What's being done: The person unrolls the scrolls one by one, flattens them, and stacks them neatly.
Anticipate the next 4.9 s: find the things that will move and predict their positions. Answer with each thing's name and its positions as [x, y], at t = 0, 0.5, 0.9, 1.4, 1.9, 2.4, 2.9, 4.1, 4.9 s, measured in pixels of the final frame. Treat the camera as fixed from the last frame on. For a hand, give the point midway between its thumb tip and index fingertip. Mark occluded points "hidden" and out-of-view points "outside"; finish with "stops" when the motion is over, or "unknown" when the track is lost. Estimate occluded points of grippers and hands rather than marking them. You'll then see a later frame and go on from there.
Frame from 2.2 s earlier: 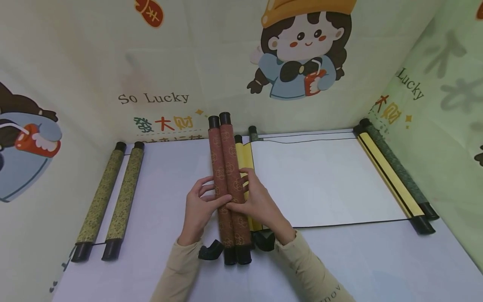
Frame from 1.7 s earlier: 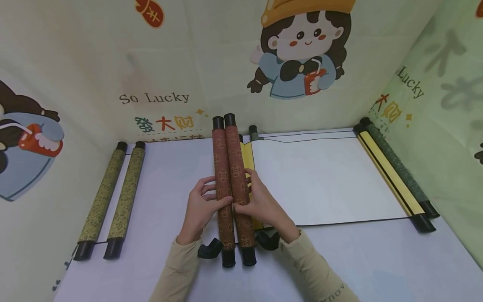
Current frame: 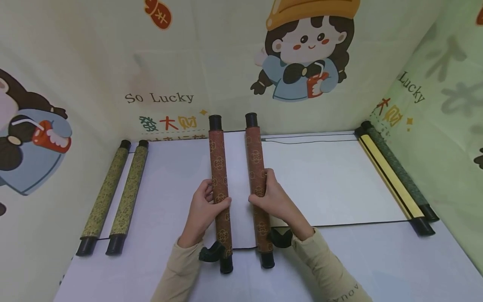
reddish-brown patterned scroll: [239, 190] [241, 193] [241, 194] [241, 194] [240, 196] [244, 198] [245, 196] [250, 200] [255, 199]
left hand: [224, 190] [220, 191] [214, 193] [213, 192] [206, 193] [203, 193] [199, 191] [190, 191] [185, 192]
right hand: [255, 184] [258, 179] [264, 179] [271, 177] [276, 177] [285, 173] [292, 169] [309, 165] [323, 161]

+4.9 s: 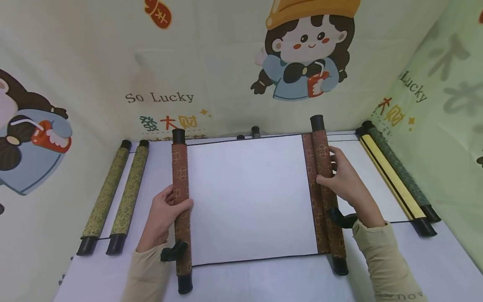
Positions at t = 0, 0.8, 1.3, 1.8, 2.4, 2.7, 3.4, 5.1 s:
reddish-brown patterned scroll: [254, 199] [256, 199] [256, 204] [259, 204] [275, 199] [288, 197] [316, 193] [326, 190]
left hand: [185, 192] [182, 193] [176, 190] [178, 189] [195, 183] [211, 181] [241, 176] [258, 173]
right hand: [324, 161] [328, 161] [335, 163] [337, 163] [355, 158] [368, 157] [395, 152] [394, 158]

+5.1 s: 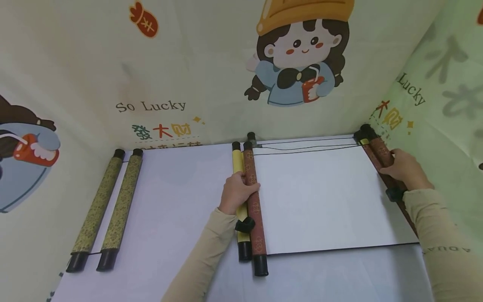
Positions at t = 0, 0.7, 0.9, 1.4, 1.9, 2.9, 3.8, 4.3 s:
reddish-brown patterned scroll: [323, 197] [321, 198] [321, 197] [322, 197] [323, 197] [312, 200] stops
left hand: [253, 182] [247, 183] [247, 183] [248, 183] [250, 184] [231, 184] [192, 189] [183, 200]
right hand: [394, 163] [395, 164] [396, 163] [400, 161] [397, 163] [383, 163] [361, 158] [325, 162]

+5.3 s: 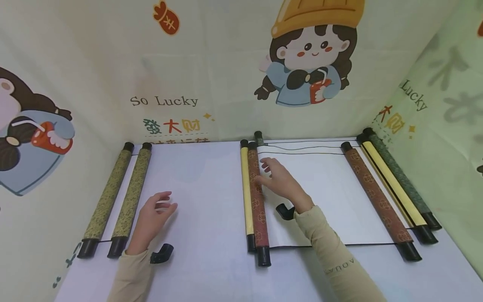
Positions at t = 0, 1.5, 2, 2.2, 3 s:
left hand: [171, 200] [127, 186] [115, 183] [114, 183] [107, 193]
right hand: [258, 170] [162, 189] [142, 192] [137, 194] [126, 206]

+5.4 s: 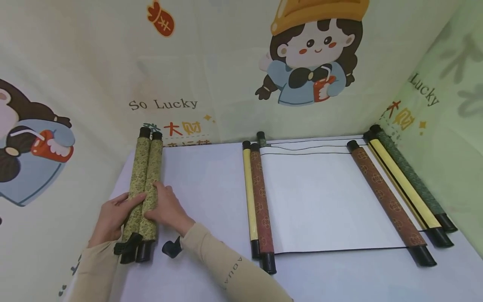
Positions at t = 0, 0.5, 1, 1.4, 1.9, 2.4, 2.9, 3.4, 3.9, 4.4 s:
olive-green patterned scroll: [143, 193] [156, 193] [171, 192] [189, 189] [211, 194] [224, 195] [235, 197] [239, 200] [244, 202] [245, 201]
right hand: [144, 199] [159, 198] [173, 198] [193, 193] [213, 193] [227, 196] [243, 198] [250, 197] [256, 199] [266, 199]

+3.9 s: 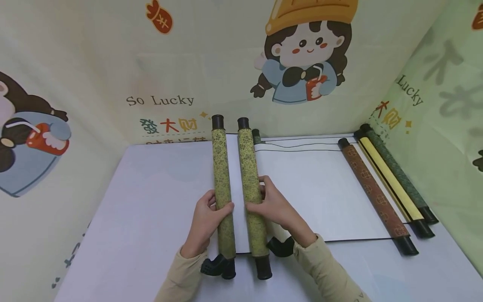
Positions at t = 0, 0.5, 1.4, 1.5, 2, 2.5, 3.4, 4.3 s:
olive-green patterned scroll: [238, 195] [239, 193] [244, 197] [244, 198] [248, 199] [250, 199] [254, 203] [252, 202]
left hand: [227, 197] [226, 198] [215, 198] [214, 198] [211, 197] [207, 197] [199, 202] [189, 202]
right hand: [249, 192] [259, 192] [273, 186] [275, 185] [287, 177] [289, 174] [301, 172] [309, 170]

